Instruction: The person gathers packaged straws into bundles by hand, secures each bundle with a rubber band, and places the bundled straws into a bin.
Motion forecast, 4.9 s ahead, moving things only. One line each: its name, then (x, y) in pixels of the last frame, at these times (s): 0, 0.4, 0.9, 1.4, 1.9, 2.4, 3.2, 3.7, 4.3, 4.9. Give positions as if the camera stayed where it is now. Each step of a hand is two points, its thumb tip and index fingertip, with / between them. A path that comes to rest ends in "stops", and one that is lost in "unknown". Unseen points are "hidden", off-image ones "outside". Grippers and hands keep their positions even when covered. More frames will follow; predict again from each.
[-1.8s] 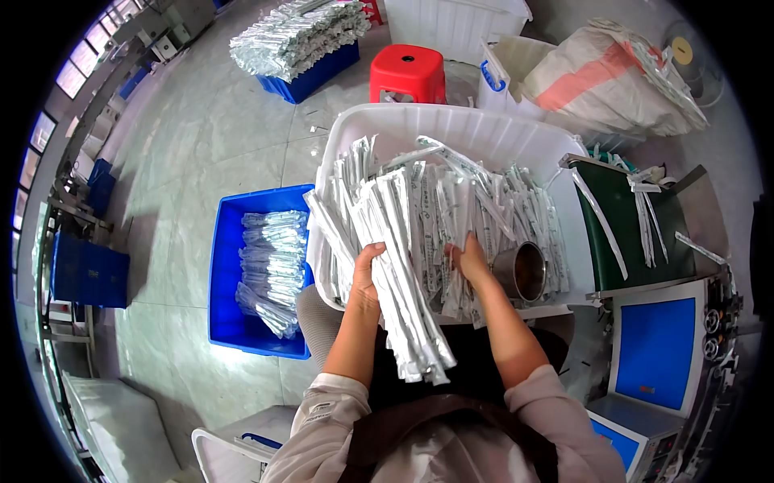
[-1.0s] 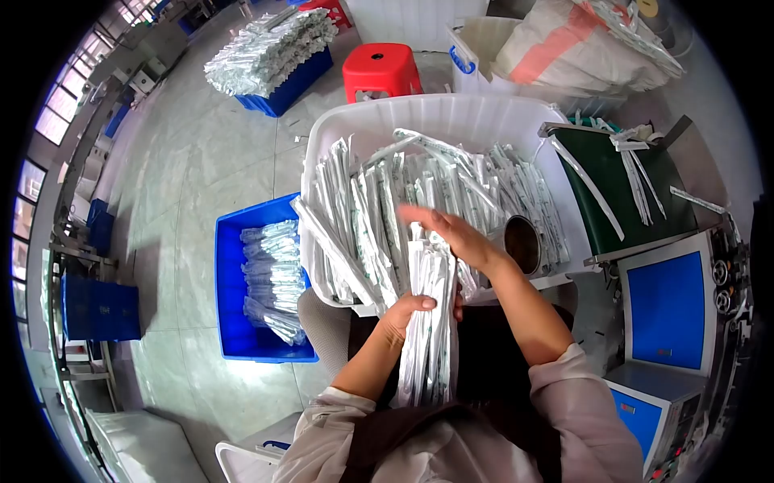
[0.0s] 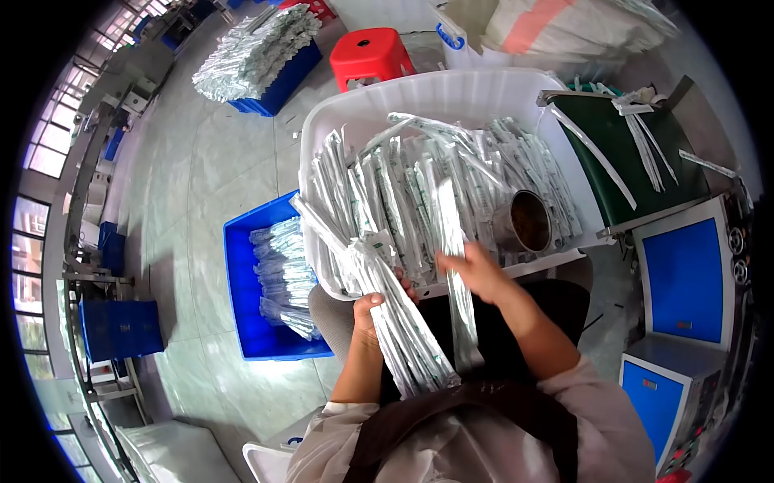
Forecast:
bundle of wrapped straws: (397, 316) (398, 306) (401, 314) (454, 316) (445, 300) (451, 297) (427, 342) (420, 346) (368, 329) (272, 336)
single wrapped straw: (457, 272) (455, 235) (444, 263) hidden hidden hidden hidden hidden hidden hidden
left hand: (376, 301)/(402, 273) (376, 283)/(400, 259) (379, 284)/(390, 262) (447, 317)/(468, 286) (454, 291)/(464, 279) (471, 285)/(476, 266) (460, 344)/(496, 319) (443, 331)/(467, 301) (428, 378)/(421, 353) (280, 337)/(280, 352)
right hand: (440, 258)/(444, 263) (411, 272)/(420, 248) (447, 276)/(451, 280) (434, 247)/(421, 246) (521, 223)/(520, 224) (521, 222)/(523, 221) (486, 199)/(479, 199) (439, 304)/(427, 223) (374, 345)/(363, 317) (355, 318)/(348, 305)

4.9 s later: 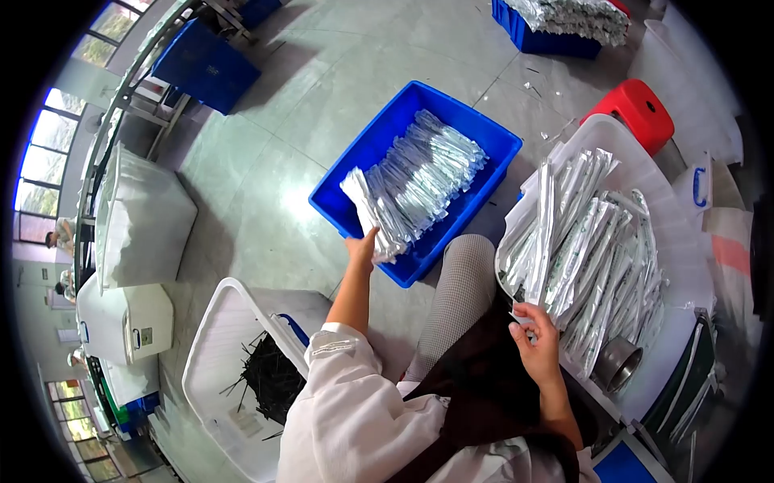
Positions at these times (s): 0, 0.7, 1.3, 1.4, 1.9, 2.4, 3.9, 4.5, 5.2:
bundle of wrapped straws: (370, 217) (411, 226) stops
bundle of wrapped straws: hidden (557, 215) (571, 223) (567, 221) (543, 218) (506, 236) (540, 306) (568, 349) (539, 343)
left hand: (377, 227)/(356, 233) (568, 245)/(540, 205) (582, 249)/(555, 223) (574, 240)/(558, 221) (551, 233)/(534, 207) (526, 235)/(522, 225) (535, 335)/(546, 311) (562, 365)/(583, 350) (548, 334)/(559, 326)
right hand: (514, 324)/(519, 307) (563, 289)/(587, 285) (558, 304)/(584, 299) (559, 303)/(588, 298) (558, 305)/(585, 300) (560, 301)/(582, 297) (573, 296)/(594, 255) (627, 286)/(618, 277) (578, 314)/(583, 313)

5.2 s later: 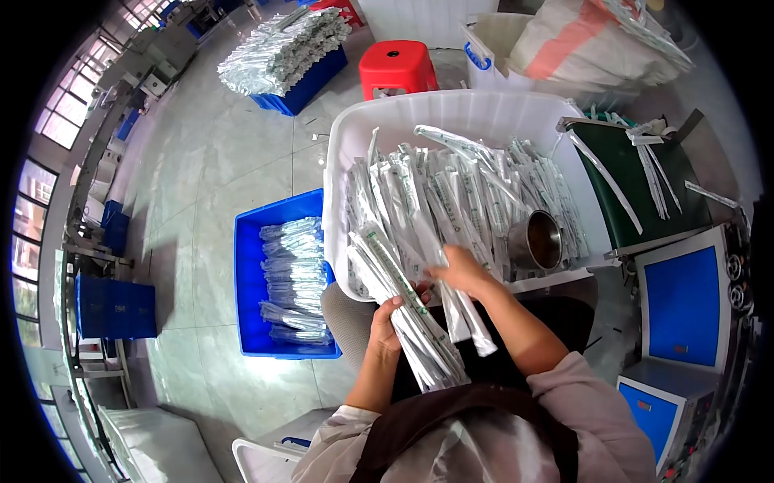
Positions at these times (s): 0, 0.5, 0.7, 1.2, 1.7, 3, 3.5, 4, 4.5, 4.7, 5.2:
bundle of wrapped straws: (405, 312) (404, 313) (399, 315) (431, 299) (453, 303) (421, 306) (449, 315) (456, 307) (445, 298) (447, 299) (453, 300)
few wrapped straws: (450, 284) (427, 274) (452, 286) hidden hidden hidden hidden hidden hidden hidden hidden
left hand: (399, 300)/(413, 285) (398, 307)/(412, 293) (390, 310)/(402, 291) (434, 297)/(446, 285) (441, 296)/(477, 276) (423, 279)/(432, 272) (441, 303)/(493, 282) (478, 299)/(490, 278) (471, 287)/(475, 286) (468, 288)/(473, 287) (472, 299)/(478, 273)
right hand: (434, 259)/(443, 252) (415, 276)/(421, 267) (435, 279)/(445, 275) (433, 261)/(449, 238) (439, 249)/(426, 222) (440, 211)/(445, 214) (453, 265)/(435, 265) (539, 225)/(537, 224) (530, 252)/(527, 251) (531, 245)/(529, 246) (498, 268)/(502, 263)

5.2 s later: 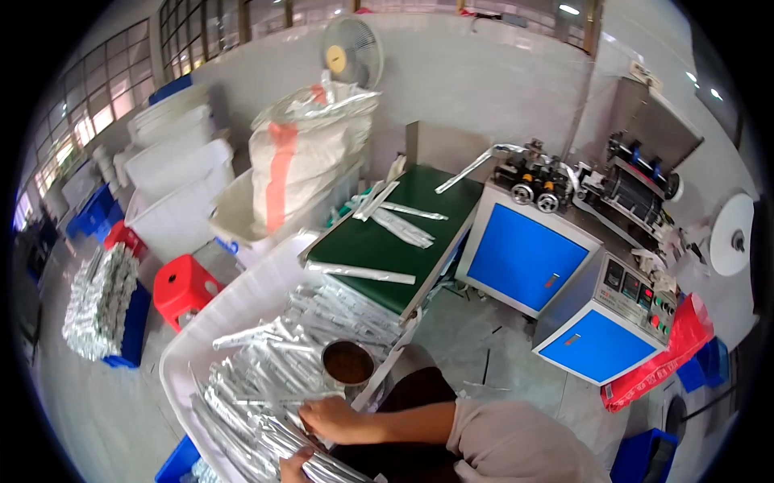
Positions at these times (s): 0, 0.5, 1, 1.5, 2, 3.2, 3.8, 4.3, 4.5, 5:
bundle of wrapped straws: (312, 456) (318, 462) (339, 458) outside outside stops
bundle of wrapped straws: hidden hidden hidden hidden (240, 439) (246, 437) (265, 433) (262, 456) (264, 475) (263, 465)
left hand: (306, 453)/(302, 432) (301, 476)/(311, 446) (332, 470)/(333, 451) outside (242, 438)/(224, 456) (238, 436)/(246, 444) (237, 426)/(255, 418) (245, 442)/(243, 434) (247, 463)/(243, 447) (260, 459)/(256, 448)
right hand: (307, 421)/(308, 415) (295, 432)/(280, 430) (310, 466)/(278, 465) outside/(250, 475) (262, 439)/(262, 421) (241, 439)/(254, 423) (260, 432)/(264, 436) (267, 438)/(271, 432) (254, 433)/(261, 416) (245, 421)/(249, 410)

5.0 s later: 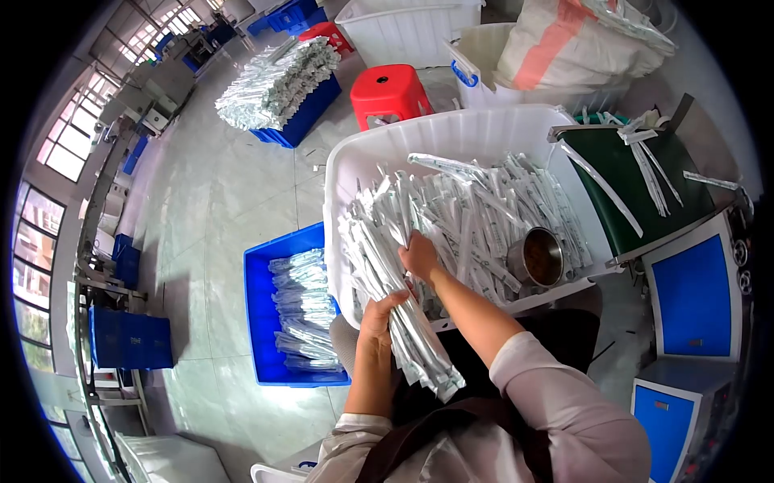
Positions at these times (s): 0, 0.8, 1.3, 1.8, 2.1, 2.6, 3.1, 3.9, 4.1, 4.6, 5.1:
bundle of wrapped straws: (399, 304) (444, 315) (458, 338) (436, 333) (417, 337) (437, 336) (475, 326) (486, 321) (481, 335) (461, 325) (451, 328)
single wrapped straw: hidden hidden (475, 345) (457, 338) (475, 291) hidden hidden hidden hidden hidden hidden
left hand: (403, 298)/(403, 282) (443, 335)/(467, 293) (447, 325)/(483, 308) (434, 321)/(454, 292) (403, 315)/(418, 296) (439, 336)/(463, 295) (485, 314)/(491, 287) (501, 322)/(503, 293) (486, 353)/(514, 307) (470, 331)/(483, 306) (460, 332)/(469, 309)
right hand: (402, 246)/(413, 238) (427, 212)/(446, 165) (441, 257)/(431, 231) (454, 343)/(466, 327) (468, 284)/(473, 281) (452, 398)/(436, 383) (532, 268)/(529, 268) (515, 287)/(521, 283) (535, 242)/(530, 250) (499, 253)/(506, 244) outside

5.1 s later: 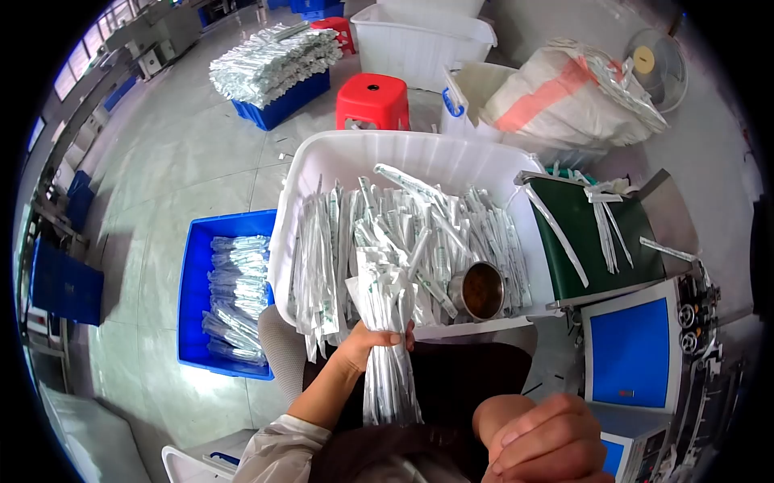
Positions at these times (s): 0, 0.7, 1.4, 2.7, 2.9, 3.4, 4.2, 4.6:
bundle of wrapped straws: (387, 336) (383, 336) (376, 342) (399, 335) (391, 337) (424, 361) (372, 324) (217, 317)
left hand: (396, 341)/(408, 320) (394, 337)/(406, 318) (384, 353)/(399, 325) (415, 329)/(423, 322) (414, 357)/(433, 343) (444, 381)/(458, 363) (394, 397)/(398, 362) (247, 345)/(244, 334)
right hand: outside outside (423, 320)/(425, 316) (480, 316)/(473, 304) (426, 326)/(439, 262) (448, 342)/(436, 290) (366, 314)/(348, 289) (329, 320)/(320, 304)

